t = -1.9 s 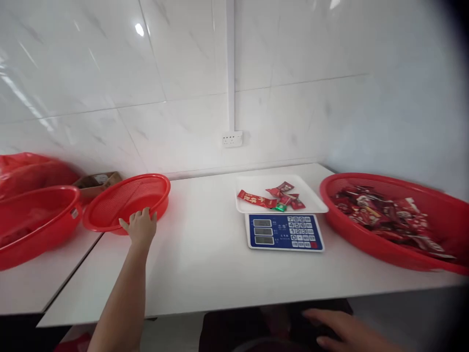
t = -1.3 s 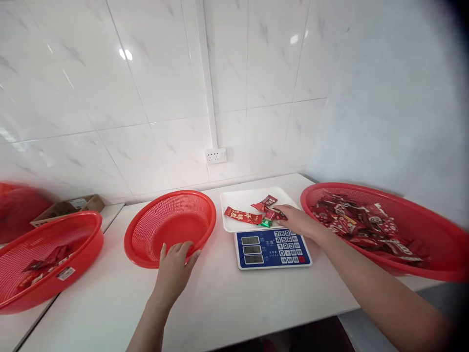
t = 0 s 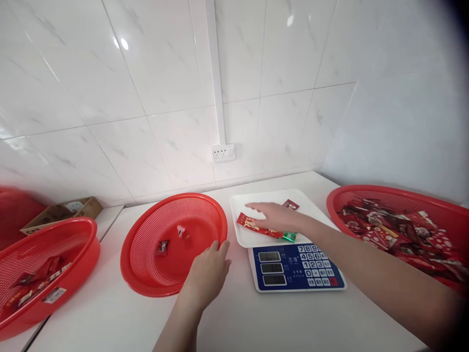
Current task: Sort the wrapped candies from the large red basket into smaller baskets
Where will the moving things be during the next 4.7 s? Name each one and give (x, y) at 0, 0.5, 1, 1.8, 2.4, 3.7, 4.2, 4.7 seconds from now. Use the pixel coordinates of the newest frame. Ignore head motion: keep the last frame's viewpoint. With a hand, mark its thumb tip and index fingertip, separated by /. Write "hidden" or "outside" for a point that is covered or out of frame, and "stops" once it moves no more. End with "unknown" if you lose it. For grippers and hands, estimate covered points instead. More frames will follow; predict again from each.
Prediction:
long red candy packet: (258, 227) (249, 207) (177, 243) stops
green wrapped candy: (289, 237) (289, 237) (289, 237) (283, 228) (191, 253) hidden hidden hidden
maroon candy with white label: (291, 205) (291, 205) (294, 225) (184, 267) stops
small gold and red candy: hidden hidden hidden hidden (299, 231) hidden hidden (194, 257)
left hand: (226, 258)/(230, 245) (230, 260)/(231, 244) (229, 261)/(232, 244) (232, 261)/(232, 245) (230, 260)/(233, 244) (235, 237)/(230, 223) (248, 227)/(245, 221) (250, 230)/(247, 225)
right hand: (250, 224)/(243, 205) (250, 211)/(244, 203) (288, 209)/(279, 209) (286, 234)/(278, 230) (305, 239)/(293, 234) (396, 239)/(385, 232) (359, 228)/(359, 211) (364, 223)/(362, 220)

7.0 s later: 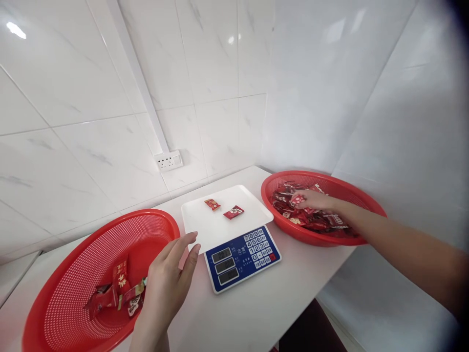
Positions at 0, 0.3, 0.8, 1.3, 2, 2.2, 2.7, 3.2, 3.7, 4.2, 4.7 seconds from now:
red and white candy: hidden hidden (231, 195) (208, 231) stops
red candy with white dots: hidden (298, 179) (236, 203) (249, 200) (243, 211) stops
bright red candy packet: hidden hidden hidden hidden hidden (311, 218) (280, 206) (243, 190) (247, 193) (254, 197) (238, 280)
left hand: (197, 246)/(195, 236) (196, 247)/(195, 236) (185, 249)/(186, 237) (179, 248)/(179, 235) (186, 246)/(186, 235) (185, 246)/(185, 234) (184, 246)/(184, 234) (182, 246)/(182, 235) (183, 246)/(183, 234) (182, 246)/(182, 234) (239, 293)/(234, 269)

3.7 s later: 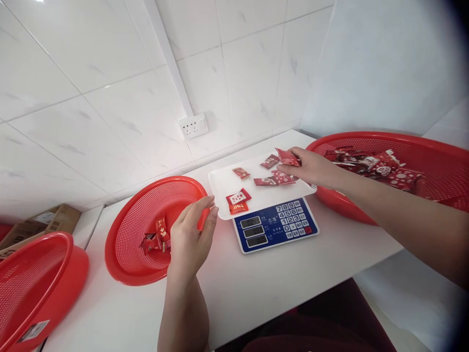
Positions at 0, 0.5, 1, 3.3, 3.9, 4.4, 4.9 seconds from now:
bright red candy packet: (287, 157) (298, 162) (273, 247) hidden (301, 158) hidden hidden
left hand: (215, 209)/(214, 199) (214, 210)/(212, 198) (276, 260)/(270, 236) (208, 228)/(211, 218) (203, 224)/(198, 217) (214, 223)/(214, 218) (216, 224)/(219, 217)
right hand: (276, 167)/(289, 165) (286, 160)/(291, 173) (264, 254)/(272, 248) (287, 187)/(272, 180) (292, 171)/(279, 161) (333, 158)/(341, 164) (313, 146)/(304, 149)

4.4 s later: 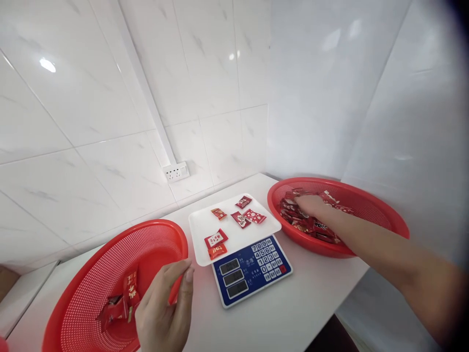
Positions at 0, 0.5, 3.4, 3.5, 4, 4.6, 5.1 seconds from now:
small red plastic basket: (116, 290) (116, 290) (36, 300) outside outside stops
small red plastic basket: outside outside outside outside (147, 275) (136, 281) (136, 281)
red and white candy: (215, 239) (215, 239) (215, 239) (215, 239) (215, 239) (203, 227) (136, 264)
large dark red candy packet: hidden (261, 193) (243, 227) stops
left hand: (188, 271)/(189, 266) (191, 271)/(193, 264) (80, 304)/(61, 320) (81, 301)/(62, 314) (149, 257)/(143, 242) (201, 232)/(205, 227) (222, 253)/(218, 252)
right hand: (290, 200)/(296, 205) (270, 193)/(266, 194) (269, 294)/(261, 297) (269, 294)/(261, 296) (267, 293)/(261, 296) (271, 298)/(264, 298) (245, 232)/(242, 224)

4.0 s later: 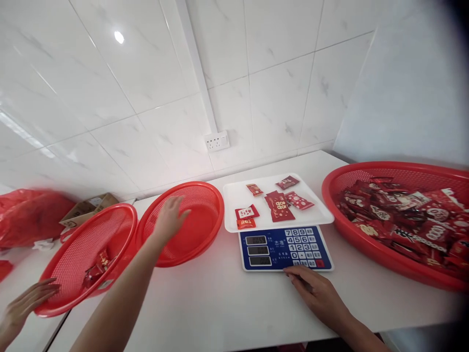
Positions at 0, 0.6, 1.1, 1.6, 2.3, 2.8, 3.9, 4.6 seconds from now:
small red plastic basket: (182, 223) (177, 224) (177, 224) (177, 224) (176, 227) (174, 227) (170, 229) (169, 230)
small red and gold candy: (254, 190) (254, 190) (254, 190) (254, 190) (244, 187) (160, 245) stops
orange wrapped candy: (246, 223) (246, 223) (250, 222) (225, 226) (192, 232) (192, 232) hidden hidden
red and white candy: (246, 212) (235, 197) (179, 212) stops
large dark red candy packet: (279, 206) (279, 206) (277, 206) (277, 205) (189, 219) stops
left hand: (187, 210)/(183, 198) (232, 201)/(236, 197) (250, 225)/(246, 222) (214, 221)/(211, 212) (215, 237)/(220, 232) (215, 237)/(220, 232) (214, 236)/(221, 230) (215, 235)/(222, 226)
right hand: (291, 274)/(283, 273) (295, 279)/(286, 276) (280, 212)/(279, 203) (276, 210)/(272, 194) (249, 193)/(246, 190) (263, 196)/(261, 190) (240, 188)/(241, 174) (236, 184)/(233, 169)

